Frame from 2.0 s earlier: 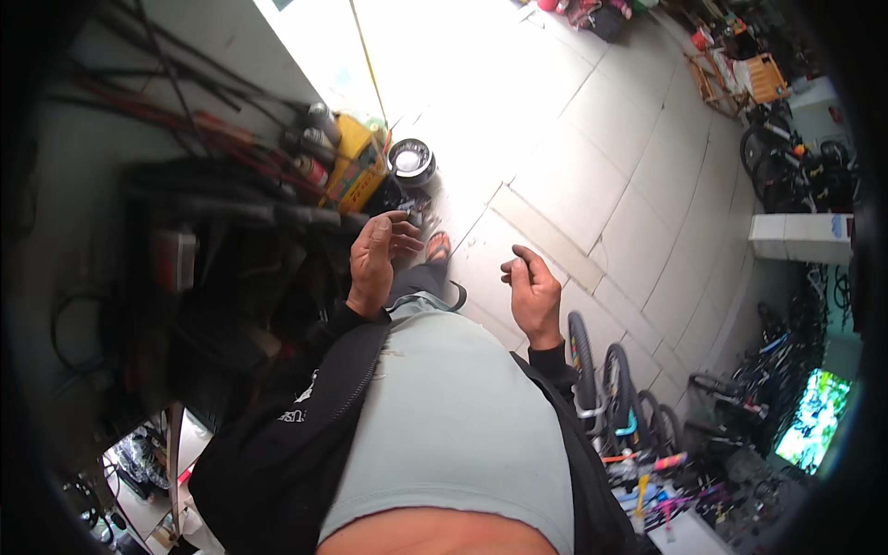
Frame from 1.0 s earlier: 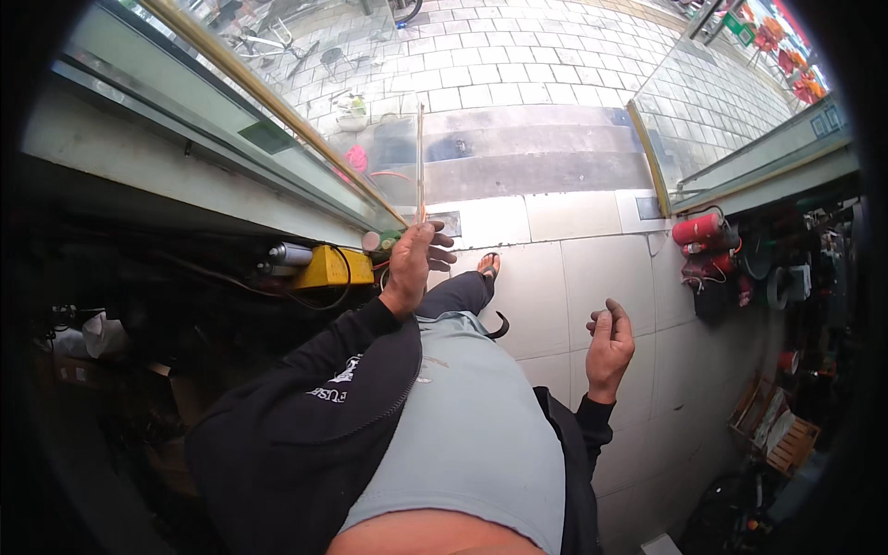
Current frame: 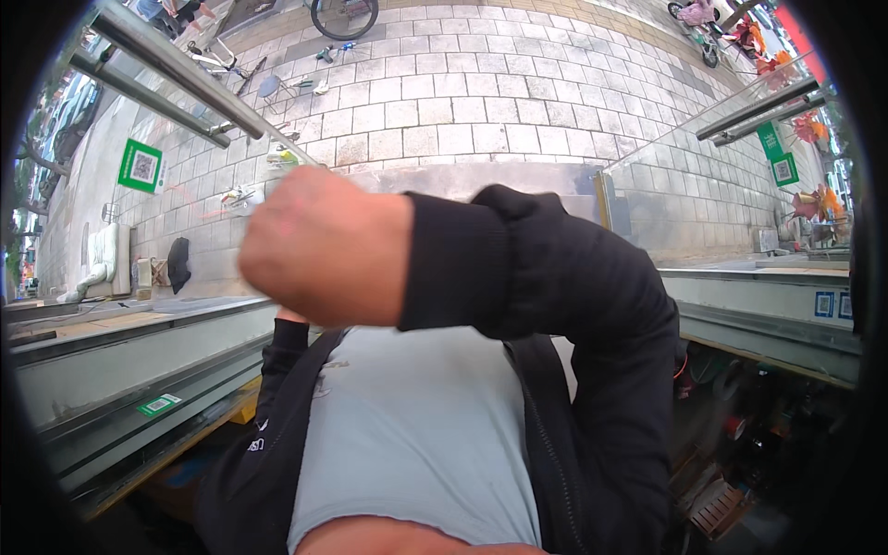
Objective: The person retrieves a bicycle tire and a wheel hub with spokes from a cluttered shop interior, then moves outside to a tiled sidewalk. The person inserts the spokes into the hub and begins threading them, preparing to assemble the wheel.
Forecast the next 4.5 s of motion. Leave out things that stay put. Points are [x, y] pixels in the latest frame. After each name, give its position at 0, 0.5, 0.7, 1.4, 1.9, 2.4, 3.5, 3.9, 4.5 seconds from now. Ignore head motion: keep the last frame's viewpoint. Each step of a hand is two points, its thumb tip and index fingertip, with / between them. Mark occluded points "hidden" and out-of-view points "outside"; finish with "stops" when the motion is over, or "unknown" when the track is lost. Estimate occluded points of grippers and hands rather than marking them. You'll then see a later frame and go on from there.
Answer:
left hand: [345, 264]/[335, 251] [349, 210]/[334, 210] [363, 171]/[350, 171] [340, 120]/[331, 125] [333, 87]/[325, 93] [316, 72]/[310, 75] [272, 66]/[267, 75] [267, 56]/[263, 61] [266, 24]/[263, 25]
right hand: [295, 297]/[293, 284] [293, 183]/[276, 165] [301, 104]/[288, 89] [384, 37]/[383, 31] [394, 19]/[395, 16] [367, 25]/[370, 24] [303, 15]/[304, 16] [314, 18]/[317, 20] [334, 11]/[338, 14]

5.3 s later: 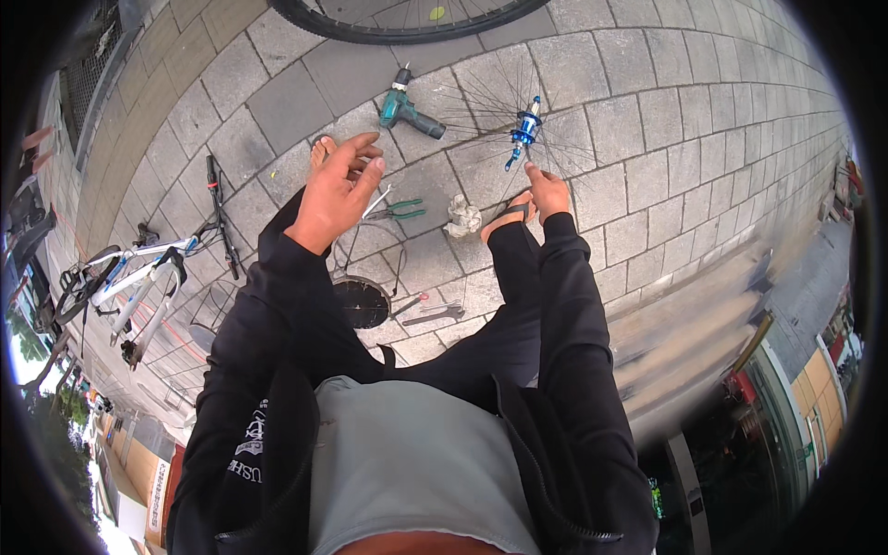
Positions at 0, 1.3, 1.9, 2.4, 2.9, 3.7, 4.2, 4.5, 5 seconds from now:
blue wheel hub with spokes: [526, 132] [488, 276] [460, 160] [426, 122] [416, 124] [441, 129] [410, 129] [389, 139] [381, 138]
left hand: [380, 167]/[376, 141] [425, 262]/[441, 235] [374, 179]/[380, 151] [371, 131]/[368, 108] [353, 125]/[353, 118] [353, 150]/[354, 132] [346, 141]/[347, 108] [354, 146]/[352, 125] [368, 158]/[366, 99]
right hand: [531, 165]/[532, 174] [473, 280]/[490, 265] [455, 177]/[467, 167] [434, 141]/[444, 137] [435, 133]/[444, 132] [450, 133]/[460, 137] [410, 157]/[430, 130] [393, 164]/[414, 137] [381, 171]/[401, 140]

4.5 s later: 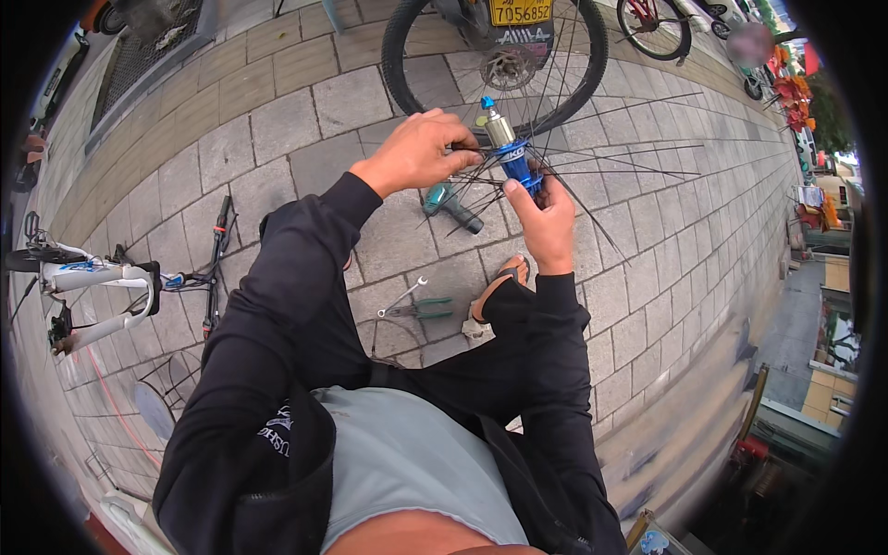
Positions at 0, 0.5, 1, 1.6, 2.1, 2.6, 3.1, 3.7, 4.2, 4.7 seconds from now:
blue wheel hub with spokes: [512, 157] [503, 156] [472, 130] [466, 129] [471, 156] [478, 172] [481, 176] [480, 183] stops
left hand: [476, 158]/[473, 144] [493, 168]/[484, 129] [475, 114]/[455, 104] [468, 118]/[450, 99] [488, 145]/[461, 123] [496, 174]/[470, 137] [494, 184]/[477, 142] [490, 186]/[476, 147] [491, 189]/[476, 151] [481, 194]/[480, 151]
right hand: [511, 182]/[521, 169] [500, 185]/[510, 169] [510, 186]/[517, 168] [510, 191]/[510, 184] [503, 188]/[504, 176] [495, 132]/[503, 129] [496, 108]/[491, 98] [506, 118]/[496, 109] [505, 120]/[497, 111] [523, 9]/[513, 3]

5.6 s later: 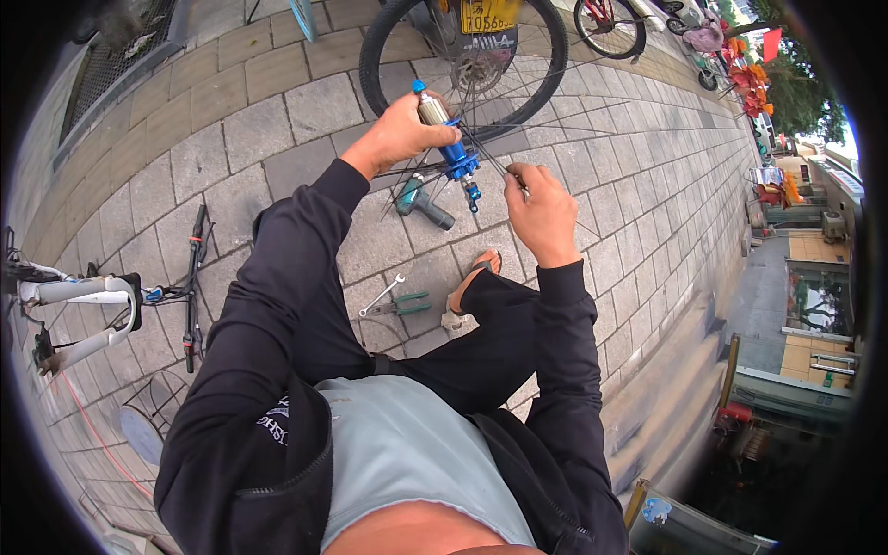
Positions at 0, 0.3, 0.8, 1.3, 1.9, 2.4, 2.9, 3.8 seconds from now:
blue wheel hub with spokes: [452, 150] [453, 149] [450, 150] [445, 143] [436, 145] [433, 157] [444, 190] [407, 150]
single thin black spoke: hidden hidden hidden [469, 156] [463, 165] [454, 150] [480, 134] [526, 223]
left hand: [459, 135]/[449, 115] [457, 139]/[449, 114] [459, 154]/[453, 121] [457, 145]/[448, 110] [455, 143]/[442, 112] [451, 156]/[438, 127] [456, 202]/[453, 149] [406, 159]/[409, 118]
right hand: [514, 179]/[514, 174] [508, 189]/[510, 180] [504, 184]/[509, 172] [474, 204]/[472, 197] [465, 203]/[463, 196] [453, 184]/[456, 181] [493, 87]/[498, 93] [618, 203]/[583, 226]

